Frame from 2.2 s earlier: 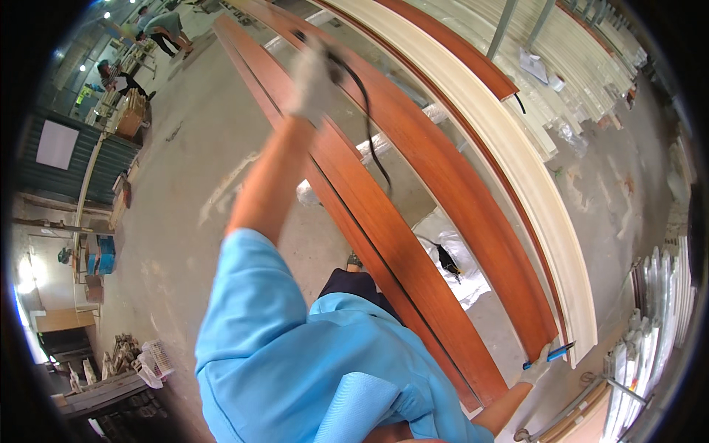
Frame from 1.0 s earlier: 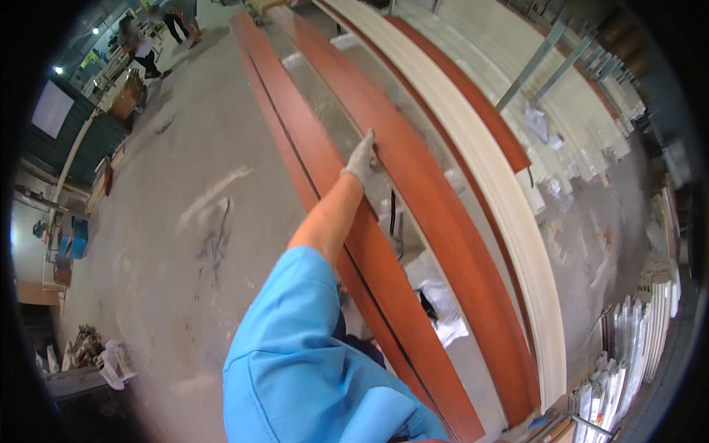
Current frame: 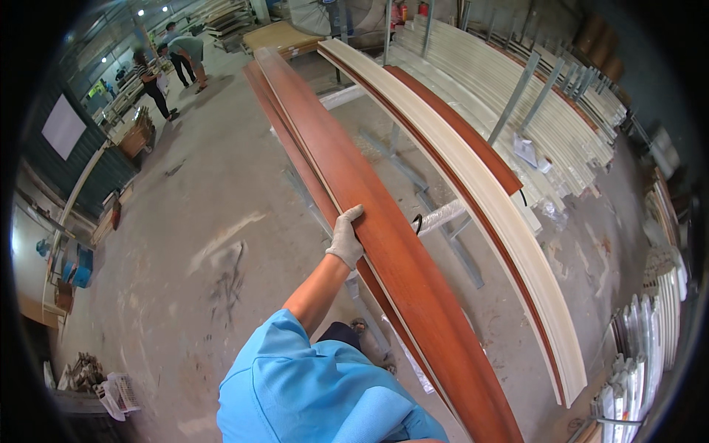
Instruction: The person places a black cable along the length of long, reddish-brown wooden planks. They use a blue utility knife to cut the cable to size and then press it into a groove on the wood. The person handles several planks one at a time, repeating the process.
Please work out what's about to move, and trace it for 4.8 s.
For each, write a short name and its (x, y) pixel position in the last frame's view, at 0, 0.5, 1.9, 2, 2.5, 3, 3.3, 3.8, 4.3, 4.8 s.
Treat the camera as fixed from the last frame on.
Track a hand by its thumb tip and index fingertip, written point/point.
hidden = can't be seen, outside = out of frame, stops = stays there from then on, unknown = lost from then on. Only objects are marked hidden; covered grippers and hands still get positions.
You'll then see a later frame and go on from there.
long reddish-brown wooden plank: (382, 227) (380, 253) (391, 282) (344, 177) stops
black cable: (418, 223) (418, 223) (413, 244) (413, 245) (434, 221) (348, 185) (313, 151) (309, 104) (293, 46) (251, 66)
blue utility knife: hidden hidden outside (497, 419) (465, 323) (398, 196) (331, 119) (329, 85) (325, 43) (318, 77)
left hand: (361, 204)/(370, 205) (349, 211)/(360, 214) (416, 228)/(426, 225) (414, 231)/(421, 230) (411, 192)/(416, 188) (349, 183)/(365, 176) (315, 152)/(318, 151) (322, 95)/(326, 85) (274, 56)/(281, 53) (220, 70)/(226, 68)
right hand: (515, 378)/(522, 380) (520, 430)/(523, 432) (518, 438)/(520, 437) (506, 416)/(509, 411) (464, 322)/(480, 306) (389, 196)/(424, 175) (317, 119)/(340, 110) (323, 94)/(331, 74) (314, 53)/(323, 50) (312, 84)/(317, 82)

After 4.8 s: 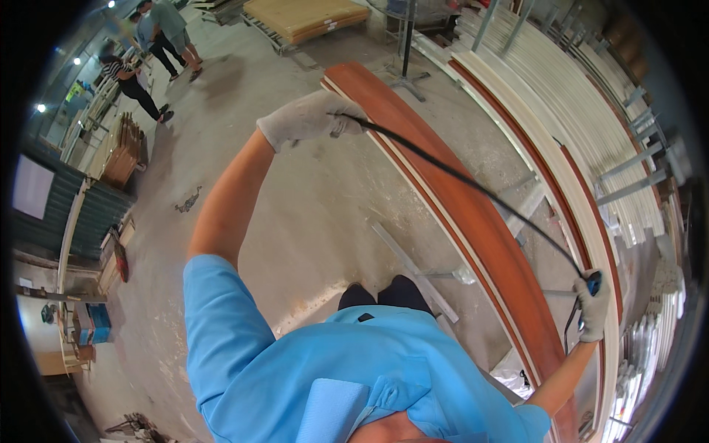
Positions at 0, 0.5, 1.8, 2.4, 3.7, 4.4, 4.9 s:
black cable: (498, 202) (436, 192) (390, 109) (394, 109) (385, 96) (386, 97) (397, 105)
blue utility knife: (594, 284) (437, 138) (370, 88) (366, 86) (373, 83) (363, 75) (375, 91)
left hand: (348, 130)/(361, 126) (388, 119)/(393, 113) (347, 77)/(353, 77) stops
right hand: (578, 279)/(583, 279) (426, 146)/(434, 129) (362, 89)/(364, 85) (360, 86)/(362, 81) (371, 84)/(373, 79) (361, 76)/(363, 75) (377, 93)/(376, 87)

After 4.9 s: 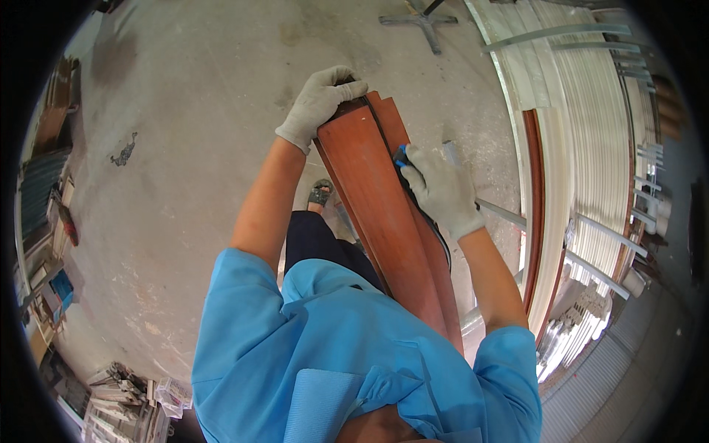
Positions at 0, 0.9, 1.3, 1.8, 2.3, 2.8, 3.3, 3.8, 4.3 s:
black cable: (429, 221) (415, 210) (413, 212) (412, 209) (412, 213) (412, 212) (412, 213) (412, 209) (399, 181)
blue utility knife: (404, 158) (390, 118) (386, 117) (388, 117) (386, 119) (385, 119) (386, 120) (387, 114) (412, 187)
left hand: (365, 85)/(361, 87) (366, 89)/(362, 90) (360, 110)/(353, 88) (356, 128)/(358, 111) (352, 134)/(361, 122) (348, 135)/(359, 120) (340, 141)/(357, 125) (352, 96)/(359, 76) (343, 98)/(349, 84)
right hand: (406, 168)/(408, 147) (391, 132)/(394, 116) (386, 127)/(391, 111) (386, 128)/(392, 111) (384, 131)/(392, 113) (384, 131)/(392, 114) (385, 130)/(393, 113) (383, 121)/(388, 107) (410, 188)/(412, 163)

